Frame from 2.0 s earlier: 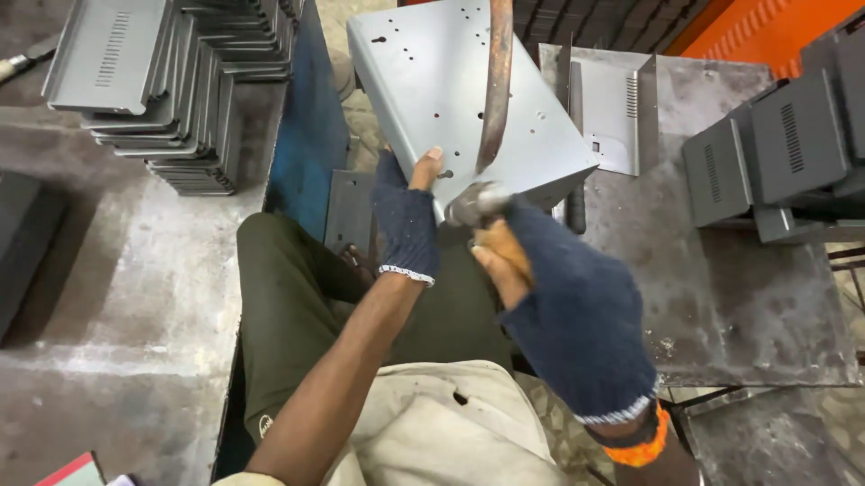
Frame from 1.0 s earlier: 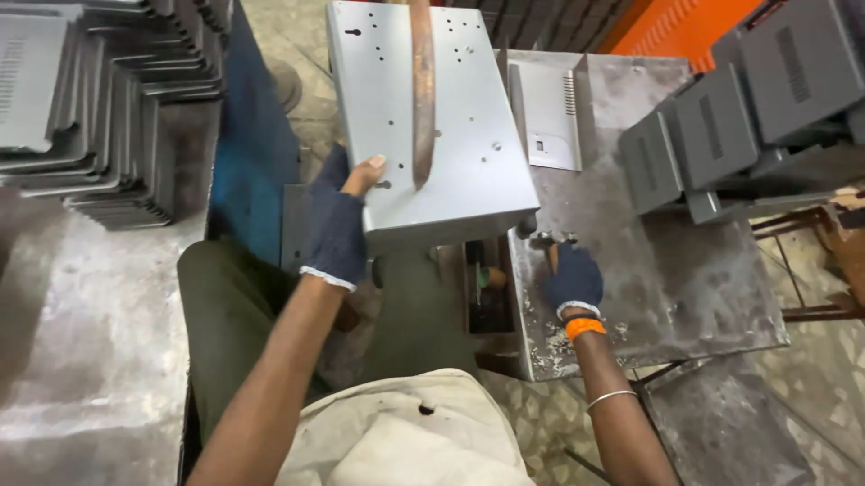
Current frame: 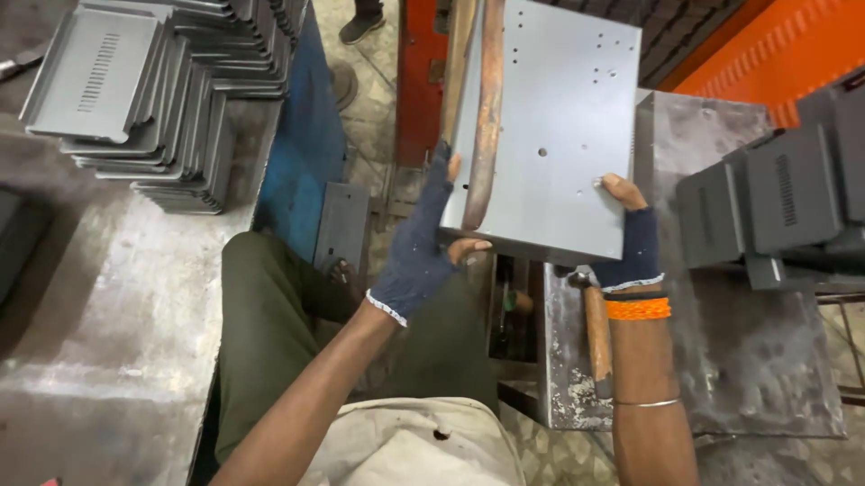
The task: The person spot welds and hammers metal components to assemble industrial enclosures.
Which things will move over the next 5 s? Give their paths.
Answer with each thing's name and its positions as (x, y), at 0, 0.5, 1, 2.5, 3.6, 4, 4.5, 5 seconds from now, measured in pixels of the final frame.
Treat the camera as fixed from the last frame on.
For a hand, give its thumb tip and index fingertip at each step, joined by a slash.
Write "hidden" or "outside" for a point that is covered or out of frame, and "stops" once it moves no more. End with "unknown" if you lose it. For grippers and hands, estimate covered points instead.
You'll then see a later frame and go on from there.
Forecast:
gray sheet metal enclosure: (543, 135) (541, 122) (501, 121) (503, 198) (565, 213) (563, 213) (563, 205) (562, 204)
left hand: (486, 247)/(450, 158) (481, 240)/(424, 160) (435, 231)/(401, 157) (441, 215)/(397, 181) (446, 210)/(439, 149) (448, 218)/(443, 150) (452, 220)/(447, 158) (455, 238)/(447, 170)
right hand: (613, 182)/(593, 175) (614, 178)/(597, 170) (572, 169)/(553, 161) (550, 236)/(564, 220) (499, 164)/(512, 190) (499, 166)/(512, 189) (496, 167)/(511, 191) (494, 179)/(512, 200)

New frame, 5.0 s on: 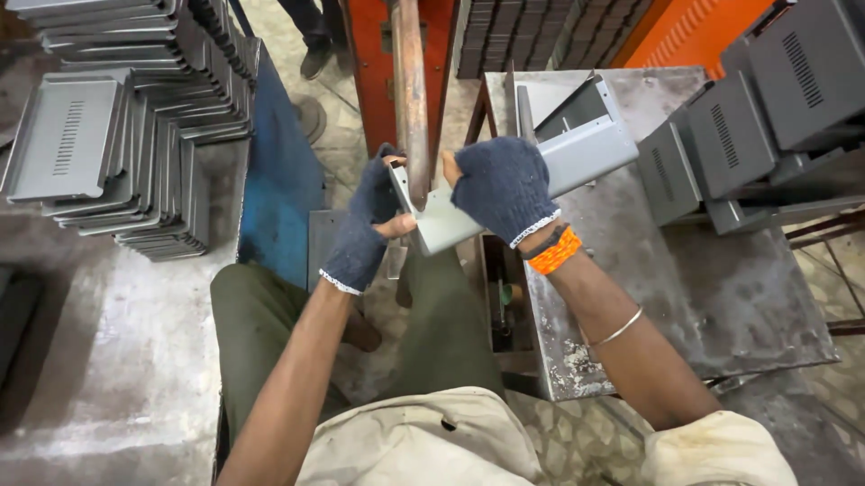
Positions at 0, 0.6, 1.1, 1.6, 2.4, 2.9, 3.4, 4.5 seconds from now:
gray sheet metal enclosure: (514, 173) (523, 173) (509, 144) (512, 155) (458, 273) (483, 254) (482, 244) (494, 242)
wooden-handled ball-peen hammer: (584, 328) (584, 328) (584, 328) (584, 328) (584, 328) (576, 296) (544, 393) (455, 390)
left hand: (419, 221)/(403, 161) (420, 221)/(404, 164) (418, 188)/(399, 134) (337, 163)/(400, 145) (375, 268)/(389, 260) (393, 248)/(409, 261) (394, 251)/(403, 270) (409, 262)/(428, 274)
right hand: (446, 160)/(468, 178) (448, 159)/(469, 181) (449, 142)/(463, 155) (447, 153)/(464, 162) (553, 262)/(537, 257) (568, 285)/(581, 282) (516, 386)/(531, 349) (447, 372)/(470, 340)

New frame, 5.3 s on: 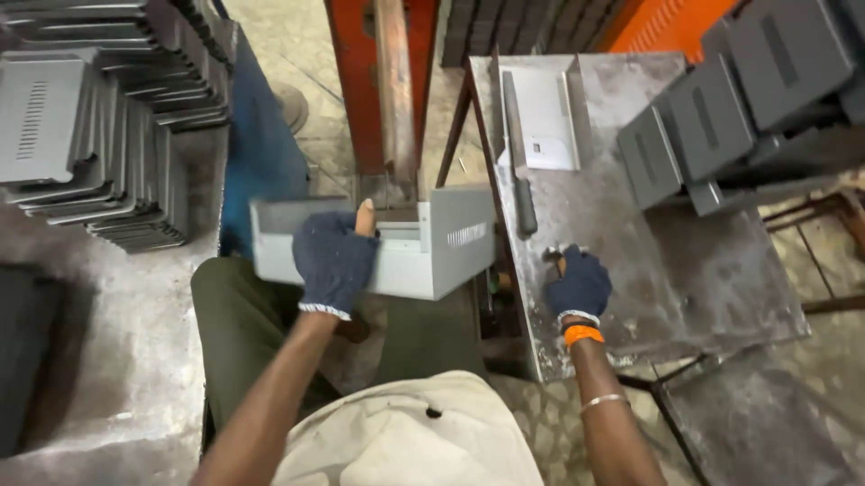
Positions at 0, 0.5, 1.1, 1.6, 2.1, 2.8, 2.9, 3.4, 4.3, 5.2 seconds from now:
gray sheet metal enclosure: (385, 247) (295, 116) (296, 116) (296, 116) (294, 104) (307, 93) (309, 100) (276, 102) (707, 322) (727, 284)
wooden-handled ball-peen hammer: (562, 270) (572, 284) stops
left hand: (368, 198)/(366, 231) (368, 119)/(351, 127) (367, 129)/(352, 130) (369, 124)/(354, 128) (372, 122)/(359, 121) (385, 108)/(366, 109) (386, 110)/(368, 111) (374, 108)/(359, 101) (531, 332)/(538, 320) (449, 257)/(490, 260)
right hand: (552, 271)/(565, 246) (410, 193)/(432, 126) (408, 193)/(433, 131) (410, 196)/(432, 133) (417, 180)/(437, 130) (463, 138)/(439, 131) (464, 130)/(440, 126) (455, 149)/(428, 142) (789, 311)/(762, 352) (497, 288)/(509, 263)

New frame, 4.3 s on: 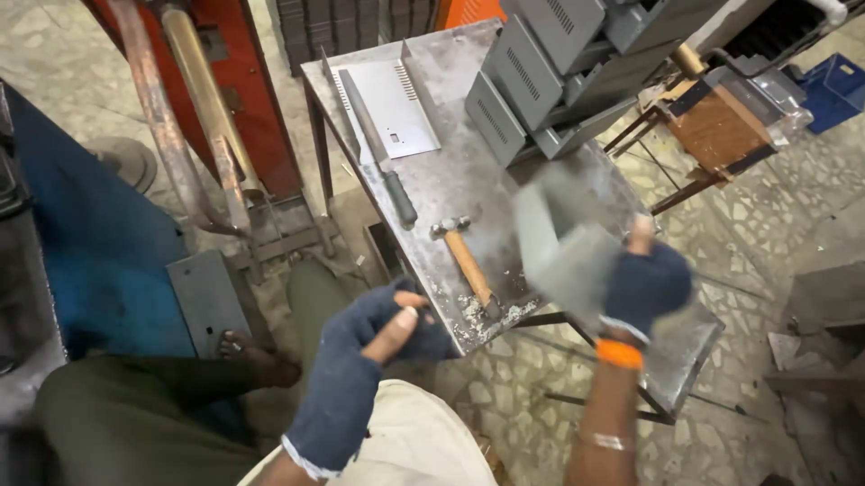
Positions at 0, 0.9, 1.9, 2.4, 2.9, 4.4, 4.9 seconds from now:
gray sheet metal enclosure: (574, 250) (574, 215) stops
left hand: (412, 320)/(419, 305) (318, 275)/(364, 262) (393, 280)/(427, 304) (427, 313)/(443, 300) (408, 298)/(394, 255) (381, 212)/(388, 221) (364, 191)/(367, 197)
right hand: (629, 218)/(624, 258) (382, 287)/(385, 258) (449, 248)/(427, 258) (470, 214)/(464, 258) (510, 177)/(484, 221) (437, 250)/(391, 238) (450, 325)/(448, 296)

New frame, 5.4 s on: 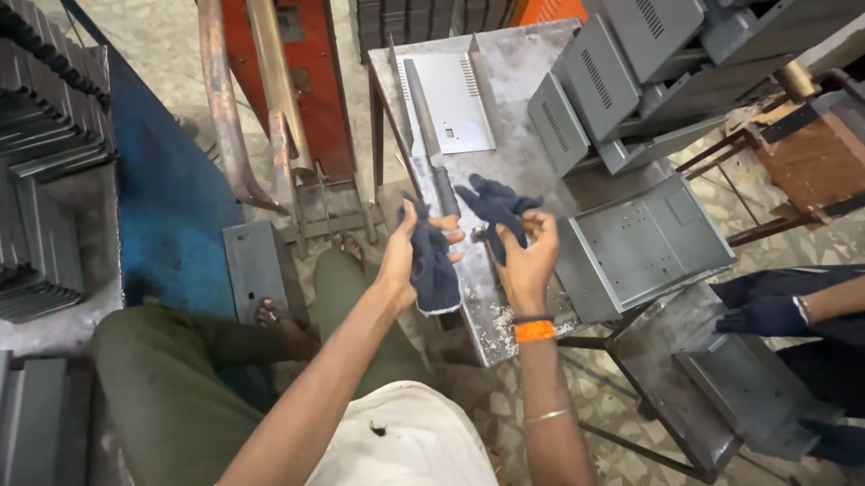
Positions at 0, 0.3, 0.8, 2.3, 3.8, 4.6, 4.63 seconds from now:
left hand: (405, 201)/(448, 219) (402, 207)/(456, 209) (409, 209)/(430, 230) (473, 249)/(467, 243) (382, 271)/(378, 261) (348, 305)/(334, 268) (332, 302)/(319, 261)
right hand: (497, 228)/(520, 216) (465, 263)/(468, 232) (506, 271)/(501, 254) (494, 223)/(483, 197) (425, 156)/(364, 149) (394, 197)/(362, 176) (380, 207)/(360, 189)

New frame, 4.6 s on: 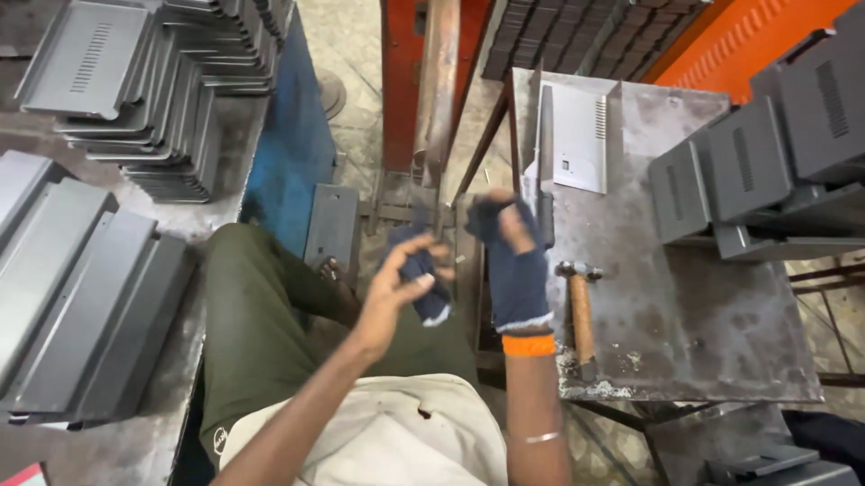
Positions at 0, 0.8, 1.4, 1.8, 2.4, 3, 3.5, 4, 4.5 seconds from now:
left hand: (433, 284)/(431, 244) (342, 242)/(307, 203) (375, 272)/(371, 246) (318, 208)/(310, 176) (347, 162)/(345, 147) (254, 134)/(298, 98) (194, 121)/(246, 105) (158, 126)/(232, 85) (187, 169)/(305, 167)
right hand: (512, 216)/(494, 195) (389, 251)/(401, 244) (358, 221)/(359, 212) (338, 217)/(332, 200) (313, 208)/(302, 190) (305, 207)/(313, 203) (278, 233)/(288, 232) (292, 245)/(297, 230) (302, 171)/(300, 175)

